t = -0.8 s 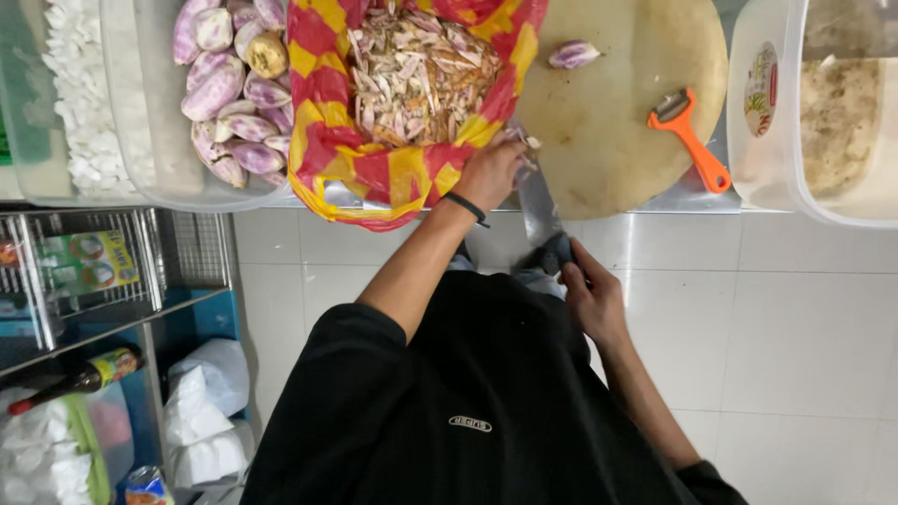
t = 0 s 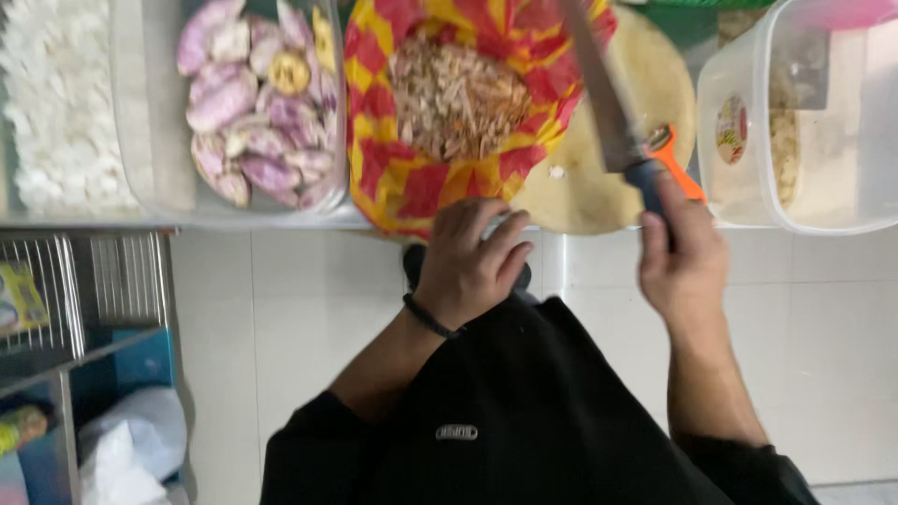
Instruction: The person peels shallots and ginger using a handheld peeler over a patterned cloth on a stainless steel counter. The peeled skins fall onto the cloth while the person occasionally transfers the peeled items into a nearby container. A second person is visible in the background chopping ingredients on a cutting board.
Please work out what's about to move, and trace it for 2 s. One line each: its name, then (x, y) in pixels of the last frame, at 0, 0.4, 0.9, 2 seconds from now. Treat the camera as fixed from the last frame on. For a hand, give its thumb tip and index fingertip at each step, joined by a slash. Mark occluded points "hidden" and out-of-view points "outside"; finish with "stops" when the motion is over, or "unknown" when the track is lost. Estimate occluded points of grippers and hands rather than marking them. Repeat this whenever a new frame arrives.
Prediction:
kitchen knife with dark handle: (615, 119) (575, 233) (558, 172) outside
left hand: (529, 251)/(526, 217) (531, 197)/(541, 184) (503, 161)/(514, 133) (724, 299)/(747, 263)
right hand: (648, 216)/(661, 185) (602, 283)/(606, 260) (603, 280)/(623, 243) (862, 347)/(858, 361)

